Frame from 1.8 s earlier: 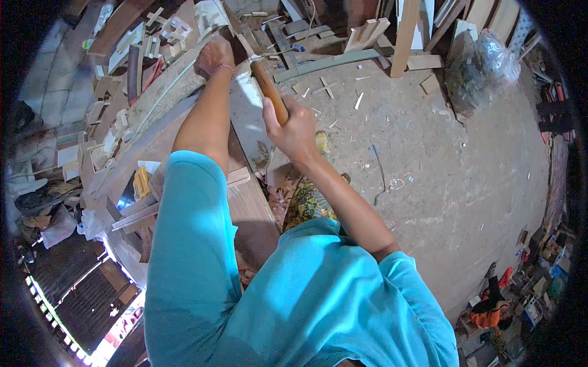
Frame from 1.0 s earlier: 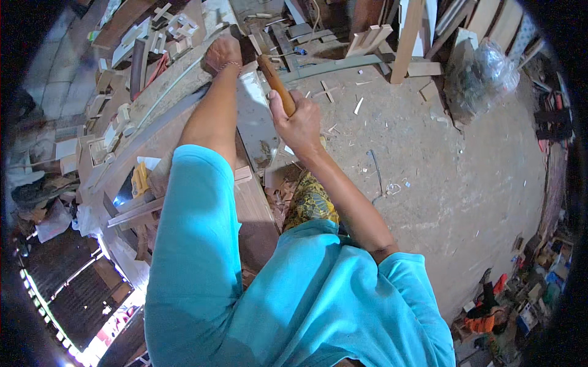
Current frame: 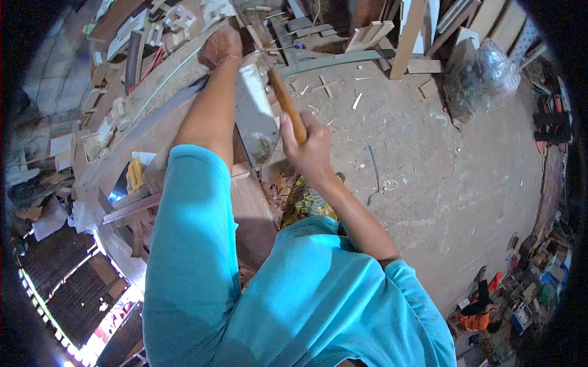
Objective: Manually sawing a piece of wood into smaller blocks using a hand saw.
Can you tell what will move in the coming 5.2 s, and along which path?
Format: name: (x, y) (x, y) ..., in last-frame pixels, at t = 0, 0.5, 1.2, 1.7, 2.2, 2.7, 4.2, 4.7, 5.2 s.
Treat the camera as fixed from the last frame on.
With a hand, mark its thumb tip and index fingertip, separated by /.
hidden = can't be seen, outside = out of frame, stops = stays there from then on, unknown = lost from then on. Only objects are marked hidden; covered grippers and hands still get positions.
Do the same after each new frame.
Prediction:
hand saw with wooden handle: (273, 75) (282, 90) (262, 59) (260, 60) (258, 48) (260, 42) (300, 72) (354, 159) (400, 198)
small rectangular plywood piece: (247, 40) (247, 41) (246, 42) (249, 41) (256, 41) (247, 40) (253, 47) (288, 85) (330, 114)
left hand: (226, 33)/(224, 39) (231, 31)/(223, 35) (231, 31)/(226, 35) (227, 33)/(223, 37) (236, 29)/(232, 35) (230, 28)/(230, 36) (246, 26)/(239, 43) (283, 92)/(276, 80) (312, 114)/(318, 109)
right hand: (284, 116)/(292, 123) (288, 134)/(296, 143) (274, 96)/(281, 101) (266, 102)/(275, 108) (262, 73)/(282, 91) (267, 36)/(285, 55) (331, 134)/(334, 137) (384, 185)/(367, 189) (391, 246)/(391, 228)

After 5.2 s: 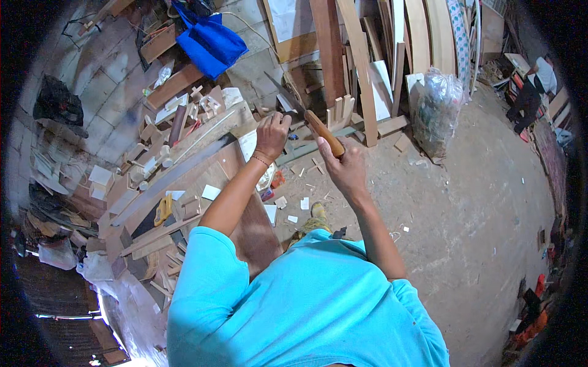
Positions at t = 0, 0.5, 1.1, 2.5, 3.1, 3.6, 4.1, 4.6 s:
hand saw with wooden handle: (307, 114) (322, 125) (316, 123) (272, 115) (265, 119) stops
small rectangular plywood piece: (290, 124) (296, 129) (273, 135) (255, 121) (251, 119) stops
left hand: (282, 125)/(284, 122) (291, 134)/(291, 132) (267, 131)/(267, 133) (245, 116)/(244, 116) stops
right hand: (318, 141)/(328, 152) (333, 133)/(340, 149) (334, 134)/(338, 148) (284, 139)/(289, 145) (277, 143)/(284, 148) (278, 144)/(286, 151) (277, 147)/(284, 154) (278, 141)/(285, 150)

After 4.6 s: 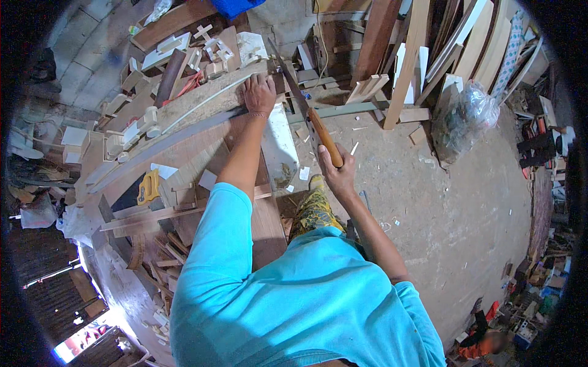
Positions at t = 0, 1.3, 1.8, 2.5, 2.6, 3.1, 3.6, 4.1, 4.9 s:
hand saw with wooden handle: (308, 110) (312, 104) (308, 105) (310, 106) (307, 107) (304, 106) (306, 107) (297, 97) (305, 102)
left hand: (269, 78)/(262, 77) (269, 71)/(265, 70) (269, 70)/(264, 68) (268, 69)/(264, 71) (267, 68)/(261, 69) (267, 69)/(262, 69) (267, 69)/(263, 70) stops
right hand: (322, 147)/(326, 157) (322, 145)/(327, 151) (320, 147)/(326, 153) (323, 148)/(327, 153) (321, 148)/(325, 153) (318, 146)/(323, 153) (319, 147)/(324, 153) (310, 134)/(316, 143) (315, 141)/(318, 150)

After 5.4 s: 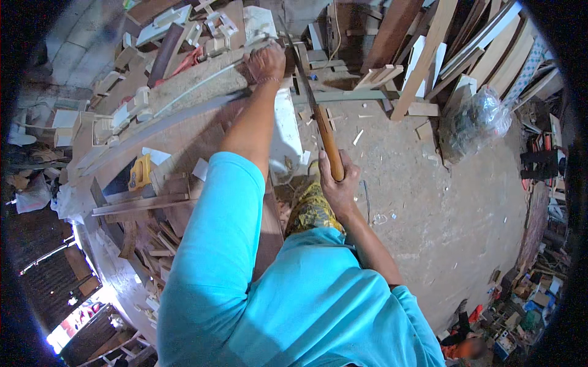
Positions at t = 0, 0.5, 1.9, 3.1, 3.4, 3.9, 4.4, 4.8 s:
hand saw with wooden handle: (317, 108) (315, 82) (325, 96) (321, 93) (321, 97) (312, 71) (357, 60) (316, 76)
right hand: (325, 152)/(330, 164) (322, 123)/(326, 135) (330, 137)/(335, 150) (323, 132)/(330, 137) (328, 140)/(331, 149) (318, 110)/(325, 116) (372, 73)/(372, 82) (330, 118)/(335, 130)

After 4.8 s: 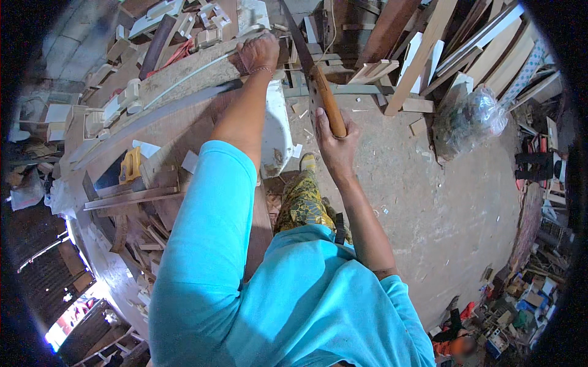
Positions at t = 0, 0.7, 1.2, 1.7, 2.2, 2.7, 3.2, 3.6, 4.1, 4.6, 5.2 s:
hand saw with wooden handle: (313, 70) (314, 97) (298, 80) (288, 59) (281, 14) (167, 131) (222, 289) (248, 353) (266, 365) (247, 361) (244, 356)
small rectangular plywood piece: (284, 51) (299, 52) (268, 49) (262, 56) (229, 39) (169, 175) (251, 309) (280, 360) (290, 365) outside outside
left hand: (278, 37)/(273, 45) (283, 36)/(278, 45) (271, 37)/(265, 48) (269, 43)/(264, 50) (215, 36)/(217, 40) (165, 188)/(168, 188) (254, 319)/(252, 315) (286, 365)/(285, 363) outside outside outside
right hand: (325, 112)/(330, 124) (315, 140)/(321, 148) (319, 131)/(324, 139) (321, 104)/(324, 112) (304, 47)/(308, 57) (211, 135)/(225, 138) (259, 286)/(267, 275) (276, 356)/(280, 346) outside/(283, 361) (263, 363)/(257, 360) (274, 362)/(263, 361)

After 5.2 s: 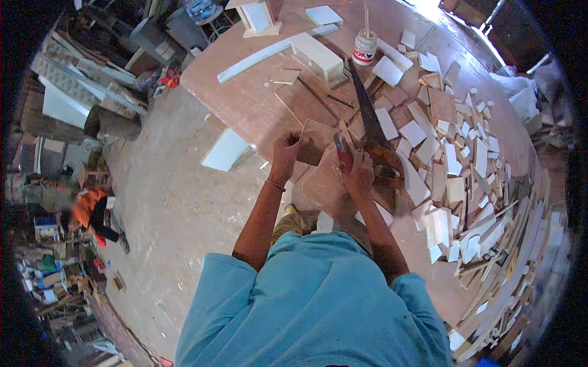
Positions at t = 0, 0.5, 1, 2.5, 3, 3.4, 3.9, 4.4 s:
small rectangular plywood piece: (314, 142) (310, 109) (317, 121) (254, 89) (265, 90) (255, 82) (245, 87) (248, 109)
red utility knife: (343, 151) (347, 150) (330, 132) (346, 149) stops
long wooden sanding block: (348, 136) (348, 136) (348, 136) (306, 112) (270, 84) (264, 82) (266, 63) (255, 111)
left hand: (307, 139)/(306, 136) (302, 108)/(301, 105) (308, 109)/(312, 104) (252, 82)/(252, 88) (274, 81)/(269, 86) (264, 76)/(260, 81) (249, 82)/(244, 87) (249, 105)/(250, 111)
right hand: (343, 160)/(358, 150) (342, 156)/(349, 156) (323, 139)/(329, 140) (301, 120)/(313, 106) (271, 92)/(285, 76) (273, 92)/(284, 88) (253, 74)/(268, 68) (254, 115)/(268, 96)

